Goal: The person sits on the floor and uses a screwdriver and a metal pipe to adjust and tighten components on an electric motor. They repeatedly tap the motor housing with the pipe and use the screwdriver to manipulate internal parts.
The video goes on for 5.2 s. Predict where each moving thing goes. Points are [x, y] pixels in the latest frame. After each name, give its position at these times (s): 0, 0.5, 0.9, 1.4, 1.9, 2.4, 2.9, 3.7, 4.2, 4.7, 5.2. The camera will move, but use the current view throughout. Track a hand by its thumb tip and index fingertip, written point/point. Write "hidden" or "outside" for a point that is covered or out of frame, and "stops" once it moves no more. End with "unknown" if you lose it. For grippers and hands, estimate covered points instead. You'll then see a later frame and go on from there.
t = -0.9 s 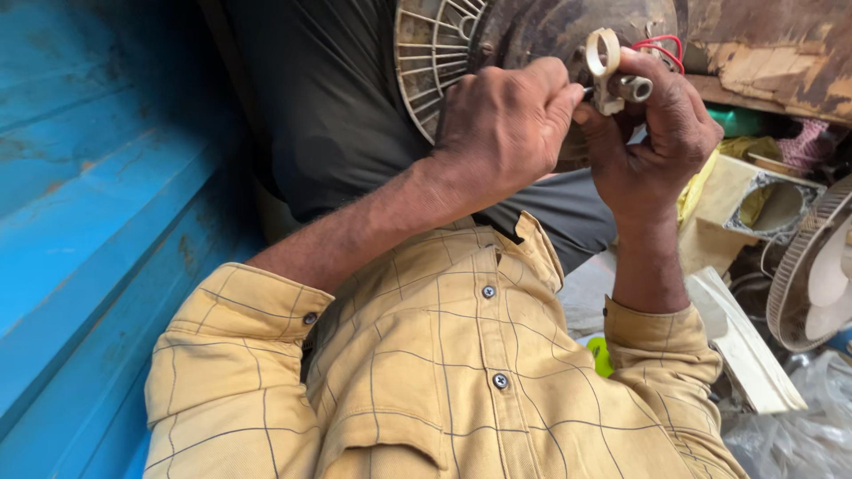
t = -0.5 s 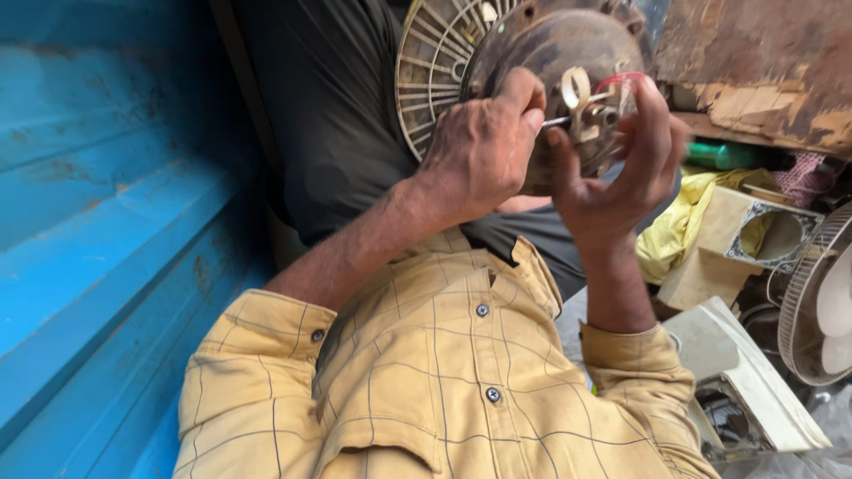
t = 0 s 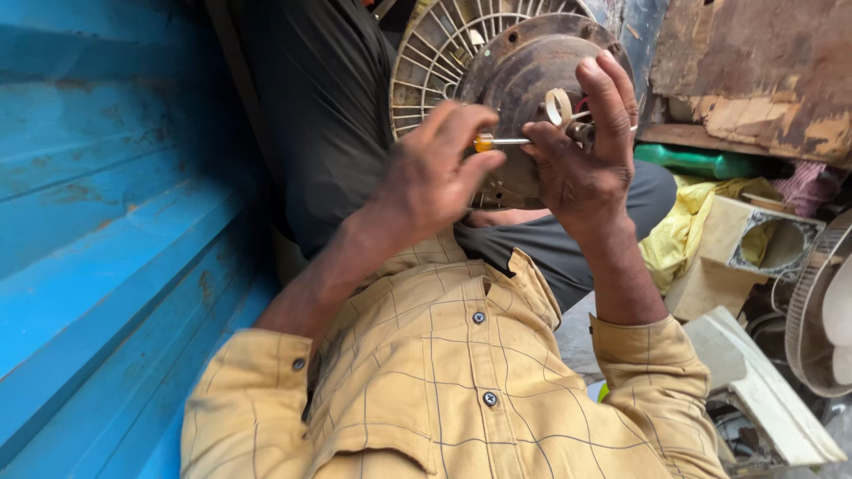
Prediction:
screwdriver with yellow handle: [490, 142] [486, 147] [501, 153] [502, 150] [504, 152] [506, 150] [510, 148] [503, 156] [504, 151] stops
left hand: [501, 156]/[493, 117] [490, 162]/[484, 134] [503, 168]/[499, 139] [503, 167]/[498, 137] [504, 169]/[500, 141] [503, 169]/[501, 146] [519, 171]/[502, 134] [506, 167]/[493, 149] [511, 164]/[495, 148] [507, 161]/[496, 135] [497, 161]/[505, 142]
right hand: [520, 143]/[525, 130] [526, 158]/[617, 117] [543, 146]/[594, 105] [544, 142]/[593, 102] [548, 140]/[590, 103] [547, 142]/[590, 104] [549, 138]/[593, 103] [546, 145]/[594, 108] [540, 149]/[590, 107] [538, 150]/[594, 109] [537, 155]/[587, 105]

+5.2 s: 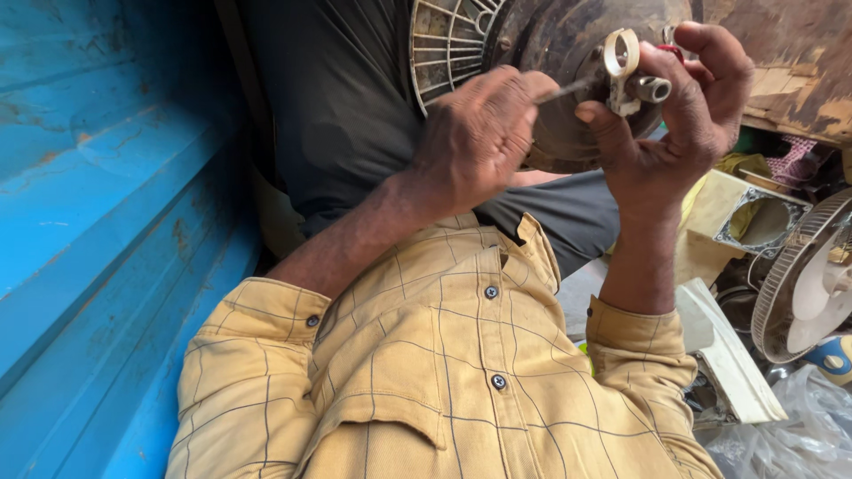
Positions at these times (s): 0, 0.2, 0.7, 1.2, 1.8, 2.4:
screwdriver with yellow handle: [549, 96] [563, 103] [599, 93] stops
left hand: [531, 111]/[546, 88] [550, 119]/[566, 86] [574, 122]/[588, 70] [589, 104]/[572, 99] [579, 102]/[585, 74] [579, 108]/[586, 78]

